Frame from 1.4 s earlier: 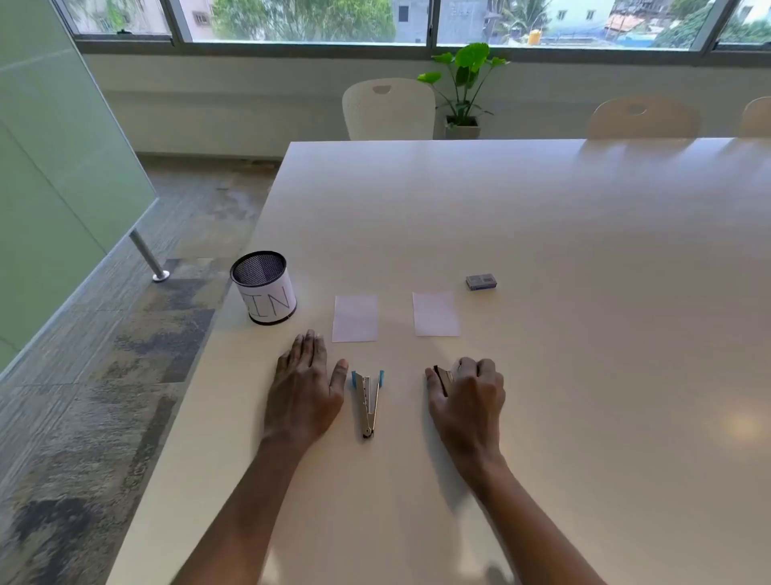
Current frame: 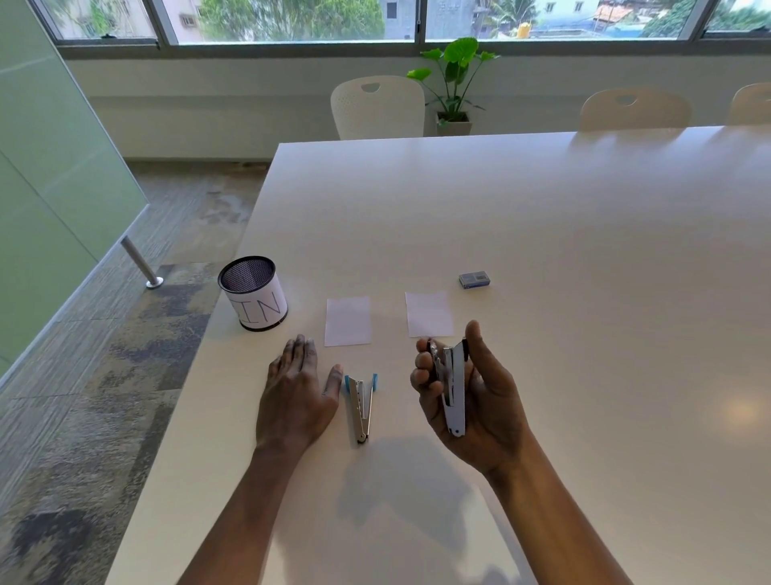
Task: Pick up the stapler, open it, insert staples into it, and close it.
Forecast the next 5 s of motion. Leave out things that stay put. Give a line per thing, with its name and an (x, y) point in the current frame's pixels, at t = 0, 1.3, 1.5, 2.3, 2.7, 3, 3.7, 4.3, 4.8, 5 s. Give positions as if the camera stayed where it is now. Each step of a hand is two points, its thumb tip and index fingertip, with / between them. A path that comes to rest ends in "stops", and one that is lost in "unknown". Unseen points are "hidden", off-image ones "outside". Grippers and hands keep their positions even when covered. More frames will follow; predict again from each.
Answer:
grey metal stapler with black tip: (452, 386) (437, 384) (437, 387) (431, 402) (434, 398) (438, 391) (417, 377) (436, 407) (432, 421) (435, 429)
left hand: (334, 366)/(305, 338) (429, 369)/(437, 366) (429, 376)/(436, 362) (428, 390)/(431, 381) (416, 375)/(422, 359) (419, 382)/(421, 364) (373, 366)/(386, 347) (398, 370)/(415, 352) (397, 373)/(413, 360) (401, 377)/(417, 365)
right hand: (459, 328)/(416, 348) (456, 321)/(388, 342) (455, 329)/(403, 340) (441, 382)/(424, 371) (461, 373)/(448, 361) (474, 372)/(462, 354) (464, 410)/(463, 384) (409, 350)/(391, 340) (407, 370)/(399, 367) (412, 377)/(406, 372)

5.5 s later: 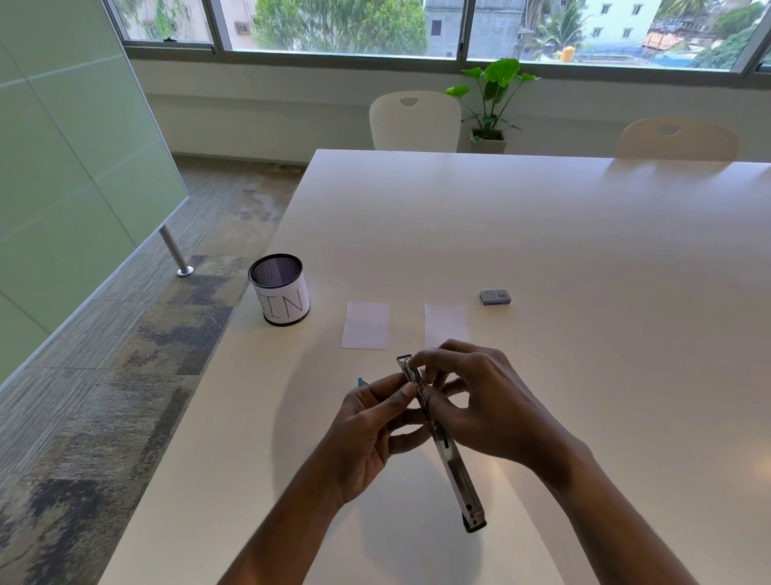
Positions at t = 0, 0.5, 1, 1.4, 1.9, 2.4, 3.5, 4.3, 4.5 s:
grey metal stapler with black tip: (442, 439) (443, 445) (434, 436) (439, 451) (437, 454) (441, 456) (448, 477) (450, 467) (448, 461)
left hand: (414, 385)/(431, 373) (414, 393)/(429, 384) (408, 389)/(422, 376) (417, 396)/(433, 386) (411, 398)/(429, 388) (414, 400)/(430, 390) (425, 421)/(442, 408) (427, 411)/(444, 399) (426, 404)/(444, 393)
right hand: (427, 385)/(406, 362) (419, 398)/(422, 389) (439, 410)/(424, 403) (444, 372)/(428, 362) (428, 388)/(407, 372) (439, 403)/(416, 383) (441, 418)/(437, 422) (452, 413)/(442, 420) (450, 403)/(443, 405)

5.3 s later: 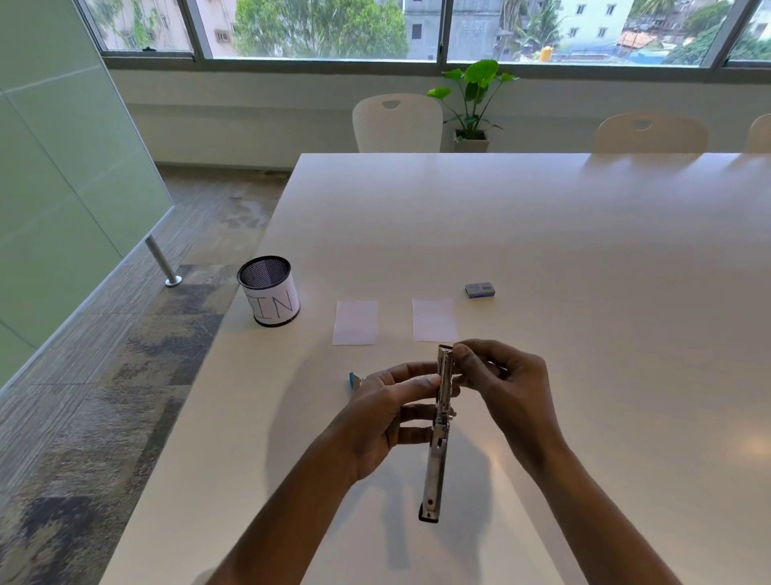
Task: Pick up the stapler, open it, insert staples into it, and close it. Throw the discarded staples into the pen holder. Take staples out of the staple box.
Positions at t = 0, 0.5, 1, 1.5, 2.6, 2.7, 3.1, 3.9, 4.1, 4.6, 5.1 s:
grey metal stapler with black tip: (440, 429) (459, 395) (459, 356) (451, 355) hidden hidden (439, 372) stops
tiny loose staples: hidden hidden hidden hidden (443, 341) (436, 340) (402, 322) (280, 255) (267, 264) hidden hidden
left hand: (441, 376)/(452, 369) (485, 402)/(469, 379) (454, 361)/(459, 347) (441, 357)/(443, 343) (442, 339)/(444, 343) (434, 341)/(440, 344) (395, 321)/(401, 322) (311, 349)/(311, 326) (311, 349)/(310, 327) (310, 340)/(309, 321) (404, 267)/(401, 277)
right hand: (458, 352)/(452, 349) (491, 338)/(494, 334) (504, 344)/(513, 349) (487, 348)/(496, 355) (450, 352)/(448, 337) (443, 355)/(436, 340) (406, 335)/(399, 324) (287, 257)/(280, 252) (276, 266)/(268, 259) (300, 250)/(300, 244) (460, 254)/(460, 253)

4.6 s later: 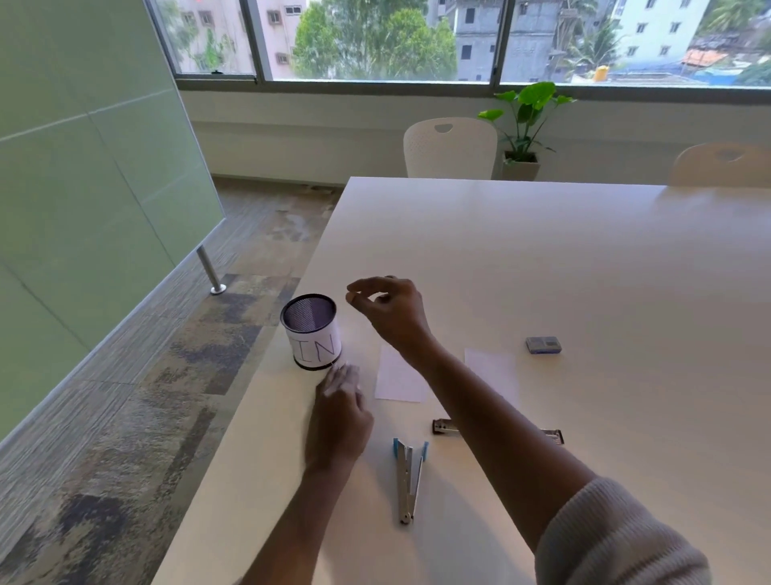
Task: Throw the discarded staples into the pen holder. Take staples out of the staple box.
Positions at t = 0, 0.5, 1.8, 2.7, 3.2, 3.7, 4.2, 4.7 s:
small blue-grey staple box: (543, 345) (543, 345) (554, 345) stops
short strip of staples: hidden hidden hidden hidden hidden (579, 349) (575, 370) (575, 370)
left hand: (352, 391)/(352, 367) (464, 321)/(460, 332) (551, 347)/(540, 341) (550, 343)/(542, 339) (549, 343)/(540, 339) (550, 344)/(542, 340) (545, 337)/(538, 339) (549, 344)/(540, 344)
right hand: (351, 295)/(351, 288) (530, 310)/(529, 309) (570, 355)/(566, 334) (580, 344)/(582, 353) (583, 339)/(584, 343) (585, 355)/(588, 351) (599, 355)/(598, 354) (584, 345)/(584, 342)

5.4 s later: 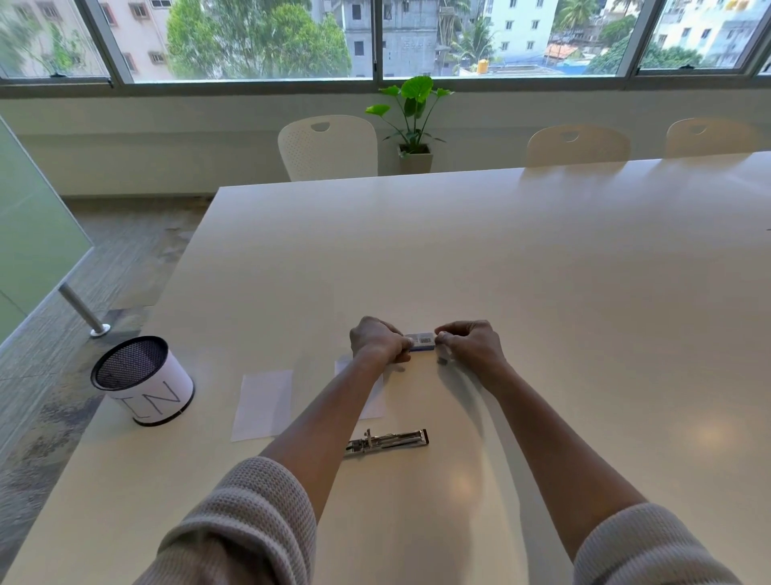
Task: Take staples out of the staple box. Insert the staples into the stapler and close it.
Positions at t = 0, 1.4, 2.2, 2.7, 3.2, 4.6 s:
grey metal stapler with black tip: (378, 443) (378, 436) (382, 464) (367, 500) stops
small blue-grey staple box: (420, 343) (408, 355) stops
short strip of staples: hidden hidden hidden (375, 435) (364, 450) (362, 451)
left hand: (413, 342)/(407, 343) (378, 445)/(376, 431) (375, 421)/(395, 437) (353, 469)/(370, 457) stops
right hand: (440, 335)/(436, 332) (413, 419)/(411, 420) (389, 387)/(388, 376) (381, 445)/(372, 433) (371, 464)/(360, 448) (369, 459)/(360, 448)

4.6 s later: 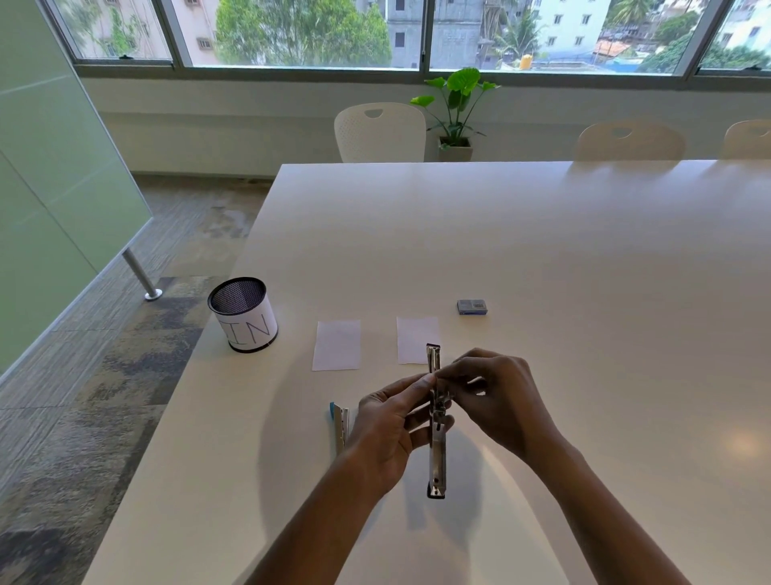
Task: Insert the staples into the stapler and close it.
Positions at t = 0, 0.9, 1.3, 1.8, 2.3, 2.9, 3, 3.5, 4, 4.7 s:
grey metal stapler with black tip: (437, 421) (449, 431) (435, 420) (440, 424) (440, 427) (420, 397) (420, 397) (443, 384) (440, 396) (439, 395)
left hand: (430, 382)/(440, 380) (444, 395)/(454, 394) (428, 384)/(438, 381) (425, 387)/(440, 385) (437, 391)/(446, 384) (412, 367)/(423, 364) (412, 367)/(420, 362) (433, 381)/(445, 380) (443, 409)/(440, 389) (459, 425)/(414, 366)
right hand: (443, 382)/(436, 372) (450, 359)/(448, 357) (443, 394)/(437, 377) (443, 377)/(435, 370) (443, 377)/(446, 367) (429, 449)/(419, 411) (422, 450)/(420, 416) (445, 368)/(437, 354) (441, 354)/(422, 367) (418, 365)/(431, 380)

